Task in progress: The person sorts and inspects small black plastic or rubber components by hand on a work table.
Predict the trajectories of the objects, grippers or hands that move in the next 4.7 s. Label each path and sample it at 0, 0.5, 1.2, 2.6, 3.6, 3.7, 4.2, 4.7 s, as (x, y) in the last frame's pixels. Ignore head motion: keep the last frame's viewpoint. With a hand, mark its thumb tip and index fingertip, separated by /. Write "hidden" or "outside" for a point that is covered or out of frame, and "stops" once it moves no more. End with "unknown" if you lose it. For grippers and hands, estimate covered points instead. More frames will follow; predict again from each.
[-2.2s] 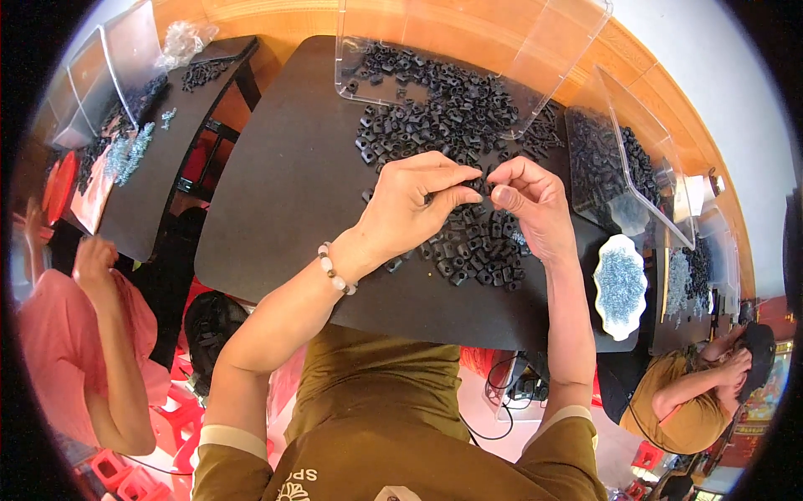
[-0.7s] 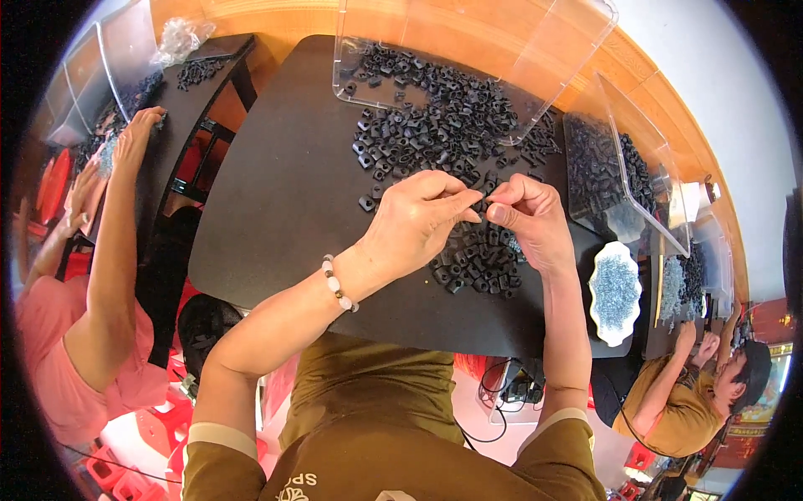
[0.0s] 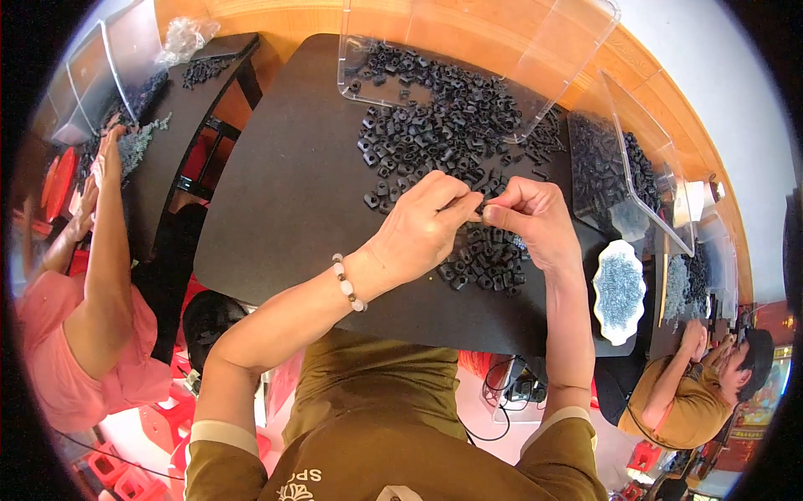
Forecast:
right hand: (481, 215)/(495, 216) (489, 206)/(497, 206) (477, 214)/(489, 216) (496, 199)/(497, 200) (481, 210)/(488, 215) (479, 211)/(487, 216) (478, 216)/(492, 221) (484, 205)/(487, 211)

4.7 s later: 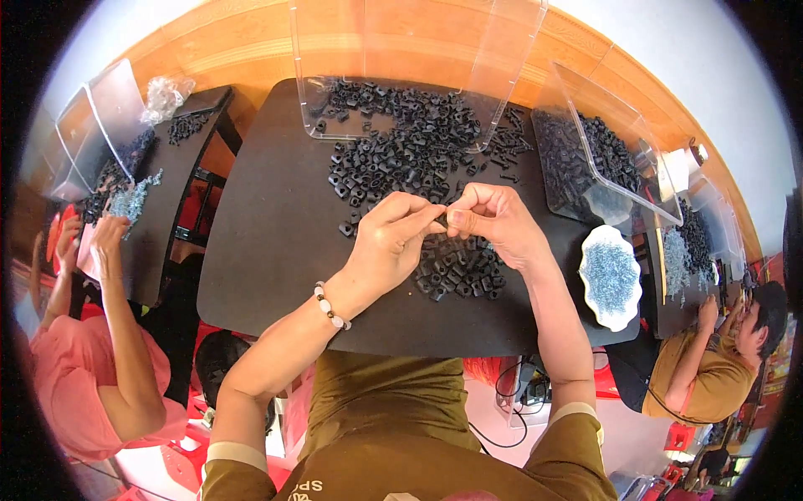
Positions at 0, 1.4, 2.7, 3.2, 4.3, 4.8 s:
small black plastic pin: hidden hidden hidden (507, 176) (442, 206) (432, 197)
left hand: (426, 227)/(440, 211) (425, 231)/(440, 213) (419, 199)/(428, 177) (402, 197)/(417, 172) (436, 218)/(432, 204) (424, 203)/(431, 194)
right hand: (447, 216)/(453, 221) (447, 217)/(419, 217) (561, 152)/(565, 149) (519, 171)/(518, 160) (469, 214)/(463, 200) (491, 221)/(491, 211)

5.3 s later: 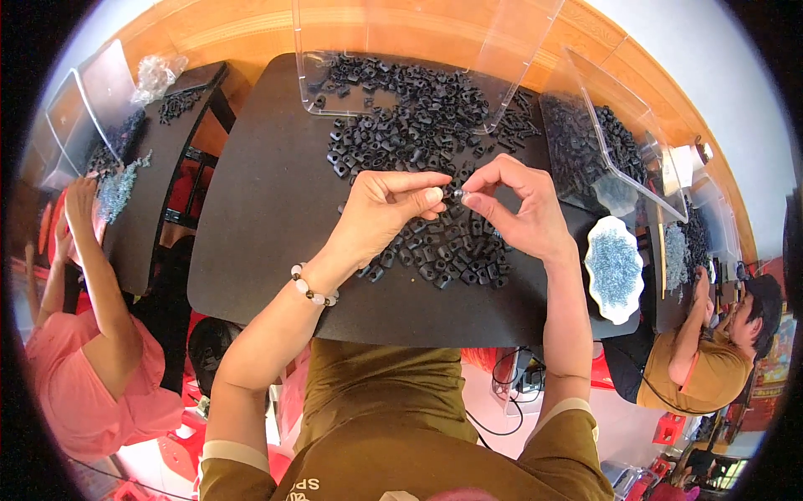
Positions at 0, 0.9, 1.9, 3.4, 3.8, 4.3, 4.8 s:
small black plastic pin: (448, 192) (453, 200) (397, 135) (405, 136) (423, 151) (406, 133) (403, 133)
tiny bluish spring: (459, 193) (457, 200) (402, 134) (410, 135) hidden hidden hidden
left hand: (439, 194)/(447, 180) (448, 205)/(455, 196) (388, 142)/(399, 136) (400, 144)/(408, 138) (419, 156)/(424, 152) (402, 140)/(407, 134) (400, 138)/(403, 132)
right hand: (468, 201)/(473, 191) (460, 210)/(466, 197) (498, 166)/(495, 160) (479, 188)/(476, 180) (467, 201)/(468, 192) (462, 193)/(467, 186) (458, 204)/(448, 192)

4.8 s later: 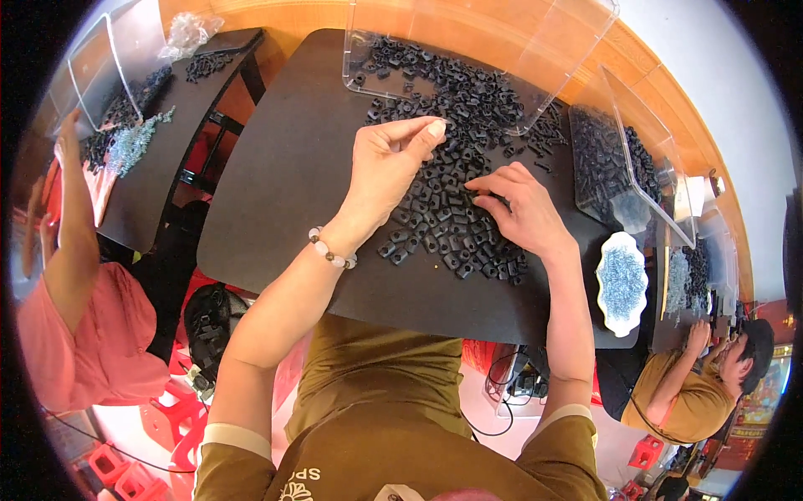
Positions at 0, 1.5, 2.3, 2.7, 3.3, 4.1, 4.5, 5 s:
small black plastic pin: (444, 123) (426, 102) (411, 94) (394, 83) (430, 102) (450, 121) (474, 147) (485, 175)
small black plastic housing: hidden hidden hidden hidden hidden (480, 158) (504, 166) (495, 177)
left hand: (442, 127)/(443, 122) (421, 111)/(418, 103) (410, 103)/(407, 96) (395, 93)/(395, 88) (426, 112)/(423, 105) (449, 130)/(445, 121) (467, 160)/(468, 146) (478, 186)/(485, 167)
right hand: (484, 200)/(475, 187) (459, 166)/(453, 159) (448, 164)/(440, 159) (459, 156)/(455, 152) (448, 173)/(443, 163) (485, 163)/(486, 155) (509, 166)/(505, 162) (504, 178)/(498, 174)

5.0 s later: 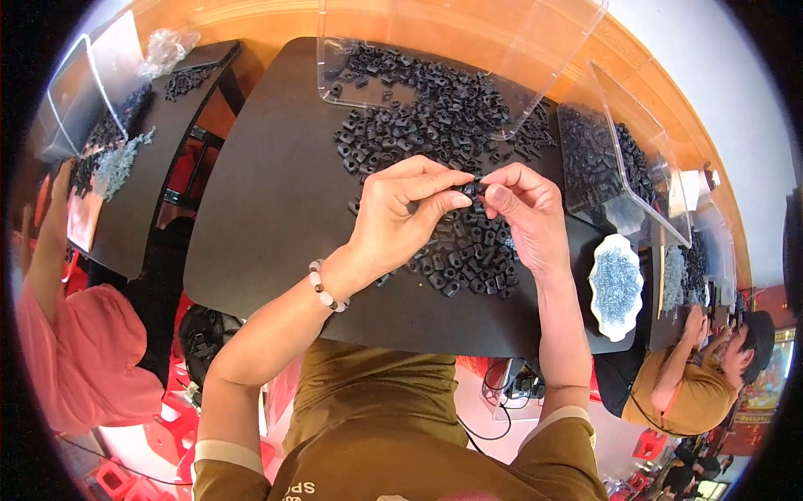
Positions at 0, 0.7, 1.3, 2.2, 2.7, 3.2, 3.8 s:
small black plastic housing: (481, 189) (477, 199) (468, 206) (477, 197) stops
left hand: (462, 200)/(469, 179) (452, 207)/(468, 187) (442, 209)/(468, 195) (454, 207)/(476, 187) (458, 209)/(481, 187) (464, 211)/(476, 186) (452, 201)/(474, 182)
right hand: (489, 190)/(484, 185) (484, 195)/(486, 204) (477, 201)/(484, 215) (485, 192)/(477, 194) (504, 193)/(458, 197) (500, 179)/(458, 190) (503, 178)/(454, 186)

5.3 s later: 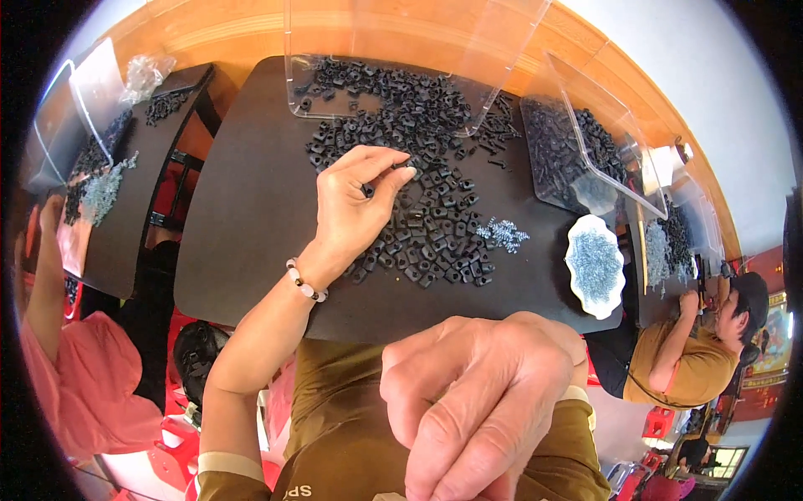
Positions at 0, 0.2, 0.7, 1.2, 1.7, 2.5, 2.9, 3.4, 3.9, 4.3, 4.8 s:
small black plastic housing: (406, 164) (406, 162) (409, 160) (449, 159) hidden hidden hidden hidden hidden hidden hidden
tiny bluish spring: hidden hidden hidden hidden hidden hidden hidden hidden hidden (488, 214) (488, 195)
left hand: (405, 172)/(405, 159) (403, 170)/(405, 157) (407, 171)/(406, 156) (403, 168)/(409, 151) (370, 157)/(383, 136) (424, 195)/(421, 169) (420, 191)/(418, 172) (423, 196)/(418, 179) (421, 197)/(417, 178) (420, 196)/(416, 179) (426, 205)/(424, 187)
right hand: outside/(443, 491) outside/(442, 492) (448, 191)/(447, 191) (464, 151)/(464, 156) (531, 135)/(533, 127) (426, 177)/(426, 175) (495, 197)/(495, 195) (502, 223)/(498, 216) (492, 223)/(489, 219) (496, 216)/(499, 213) (493, 195)/(496, 193)

